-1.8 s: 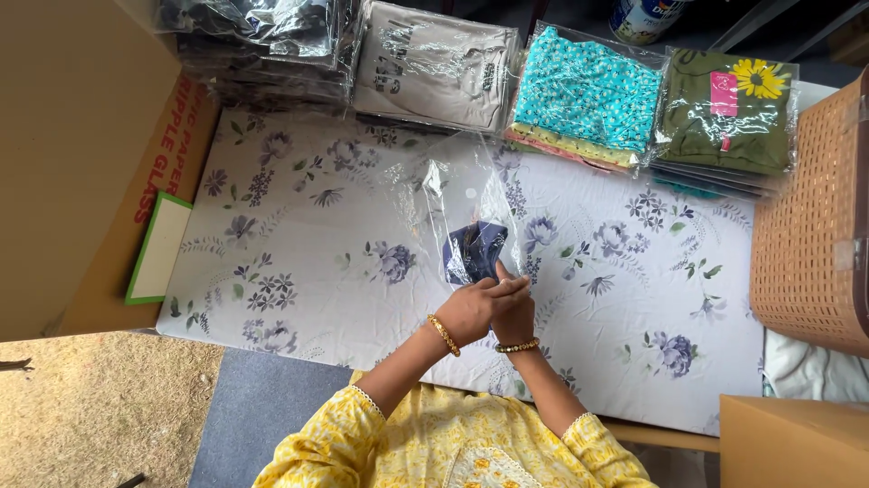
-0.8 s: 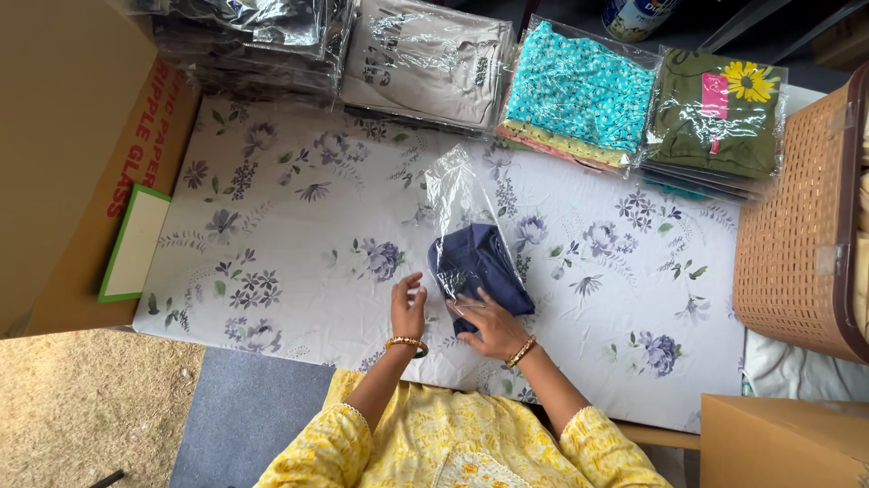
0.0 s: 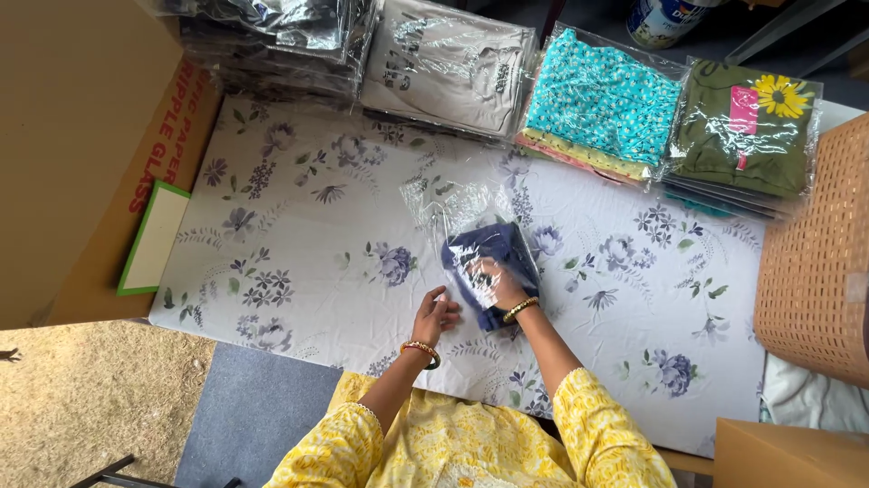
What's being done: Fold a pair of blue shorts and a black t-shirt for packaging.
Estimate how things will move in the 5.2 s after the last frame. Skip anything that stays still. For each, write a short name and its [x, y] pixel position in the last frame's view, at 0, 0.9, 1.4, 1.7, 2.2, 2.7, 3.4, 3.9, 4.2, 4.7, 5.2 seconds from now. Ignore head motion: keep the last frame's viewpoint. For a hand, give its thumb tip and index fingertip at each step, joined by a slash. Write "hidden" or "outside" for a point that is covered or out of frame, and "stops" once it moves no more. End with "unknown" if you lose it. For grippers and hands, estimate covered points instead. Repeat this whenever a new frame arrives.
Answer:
folded navy blue shorts: [490, 271] [483, 264] [487, 260] [486, 254] [474, 244] [467, 249] [432, 214] [426, 204] [435, 211] [446, 233] [452, 236]
clear plastic bag: [472, 248] [466, 238] [469, 239] [467, 241] [458, 224] [449, 231] [436, 227] [433, 222] [443, 233] [449, 242] [453, 244]
left hand: [443, 297]/[445, 288] [440, 295]/[442, 287] [441, 295]/[443, 287] [441, 296]/[443, 288] [458, 306]/[460, 305] [454, 303]/[465, 305] [457, 311]/[464, 319] [461, 310]/[469, 318] [464, 316]/[468, 325] [410, 320]/[442, 295] [418, 308]/[424, 304]
right hand: [479, 284]/[470, 266] [458, 282]/[437, 265] [471, 277]/[476, 219] [466, 273]/[471, 231] [456, 286]/[449, 248] [450, 284]/[444, 252] [420, 254]/[409, 221] [428, 249]/[420, 216] [492, 283]/[490, 256] [528, 281]/[500, 270] [515, 285]/[509, 282]

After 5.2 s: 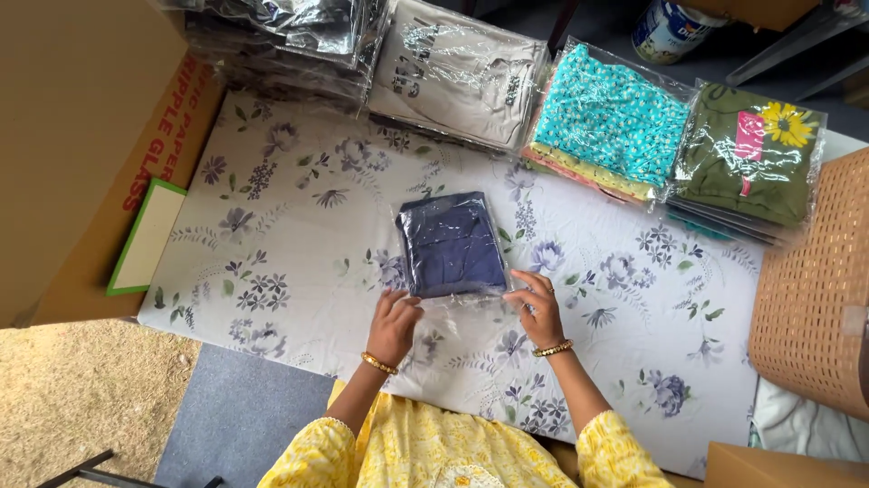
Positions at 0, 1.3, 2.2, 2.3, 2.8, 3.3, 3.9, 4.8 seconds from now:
folded navy blue shorts: [452, 247] [538, 234] [746, 170] [736, 174] [741, 173] [741, 172] [733, 187] [695, 289]
clear plastic bag: [454, 255] [543, 234] [749, 169] [738, 172] [741, 171] [741, 170] [735, 187] [696, 290]
left hand: [415, 317]/[421, 314] [436, 277]/[430, 263] [439, 287]/[451, 297] stops
right hand: [513, 299]/[507, 296] [567, 266]/[572, 261] [750, 196]/[732, 204] [733, 202]/[719, 211] [731, 212]/[732, 234] [723, 215]/[725, 228] [726, 237]/[718, 244] [694, 334]/[687, 337]

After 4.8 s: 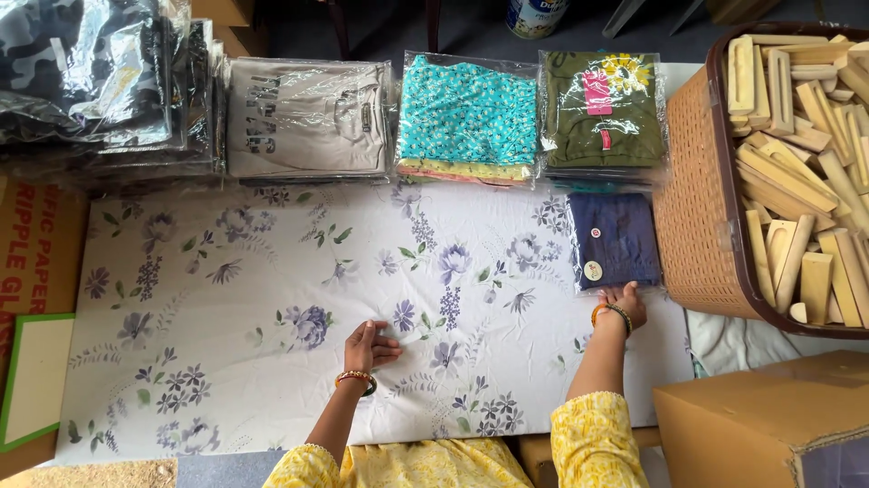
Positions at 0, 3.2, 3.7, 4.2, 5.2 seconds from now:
folded navy blue shorts: [615, 240] [594, 240] stops
clear plastic bag: [615, 241] [593, 242] stops
right hand: [630, 281]/[626, 285] [343, 382]/[357, 341] [346, 385]/[361, 343] [357, 385]/[354, 356] [386, 391]/[386, 372]

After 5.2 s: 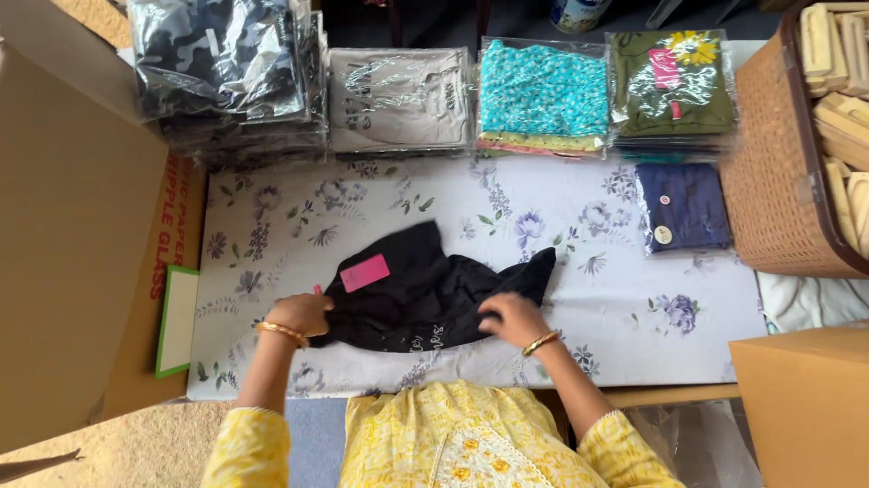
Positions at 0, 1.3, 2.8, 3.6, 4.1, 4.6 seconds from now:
black t-shirt with pink tag: [424, 298] [421, 276] [457, 257] [454, 229] [443, 214] [443, 226]
left hand: [327, 327]/[336, 307] [296, 278]/[299, 268] [337, 204]/[335, 197] [339, 176]/[327, 173] [378, 258]/[365, 231] [346, 320]/[326, 325]
right hand: [484, 336]/[483, 320] [570, 274]/[553, 262] [573, 196]/[574, 193] [568, 162]/[581, 156] [517, 257]/[532, 226] [562, 298]/[566, 291]

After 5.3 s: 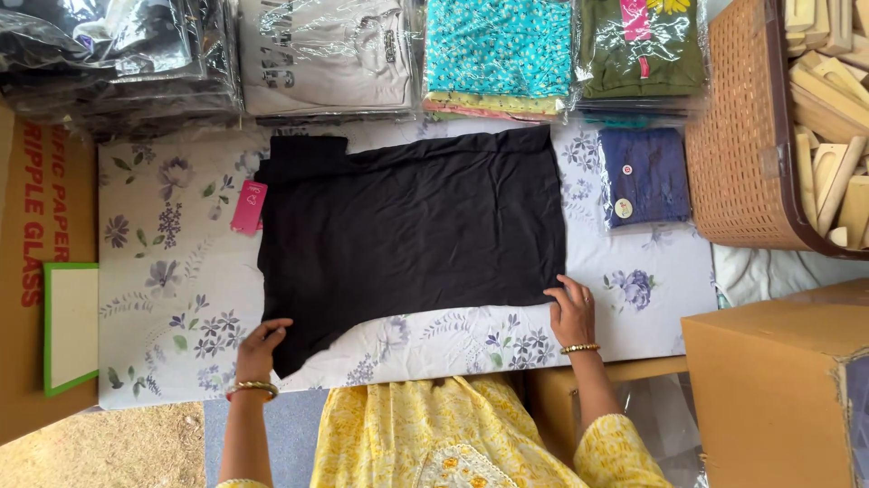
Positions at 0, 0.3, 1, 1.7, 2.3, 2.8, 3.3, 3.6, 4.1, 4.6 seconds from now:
black t-shirt with pink tag: [411, 228] [413, 213] [420, 214] [426, 233] [426, 233] [430, 234] [437, 238] [430, 232] [430, 232] [434, 222]
left hand: [283, 327]/[282, 313] [265, 248]/[272, 241] [278, 262]/[270, 276] [411, 311]/[411, 278] [311, 280]/[310, 267] [356, 310]/[360, 283] [306, 313]/[295, 300] [326, 298]/[317, 275] [328, 272]/[318, 252] [307, 159]/[266, 141]
right hand: [557, 303]/[551, 290] [560, 248]/[563, 240] [557, 246]/[570, 245] [447, 310]/[447, 273] [543, 262]/[560, 233] [396, 296]/[387, 272] [383, 312]/[377, 293] [367, 298]/[357, 277] [535, 198]/[543, 184] [540, 147]/[553, 145]

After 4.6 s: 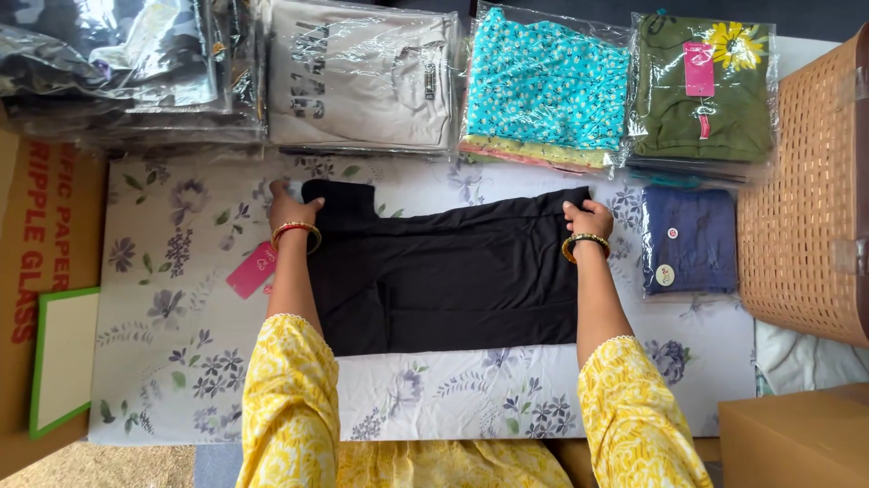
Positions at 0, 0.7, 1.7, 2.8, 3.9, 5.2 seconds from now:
black t-shirt with pink tag: [445, 278] [440, 272] [433, 308] [442, 300] stops
left hand: [316, 199]/[274, 177] [288, 191]/[277, 184] [276, 319]/[274, 311] [383, 304]/[393, 294] [441, 288]/[446, 261] [303, 306]/[305, 293]
right hand: [565, 203]/[579, 201] [584, 204]/[593, 201] [586, 299]/[582, 290] [593, 304]/[597, 292] [487, 300]/[490, 271] [438, 325]/[439, 300]

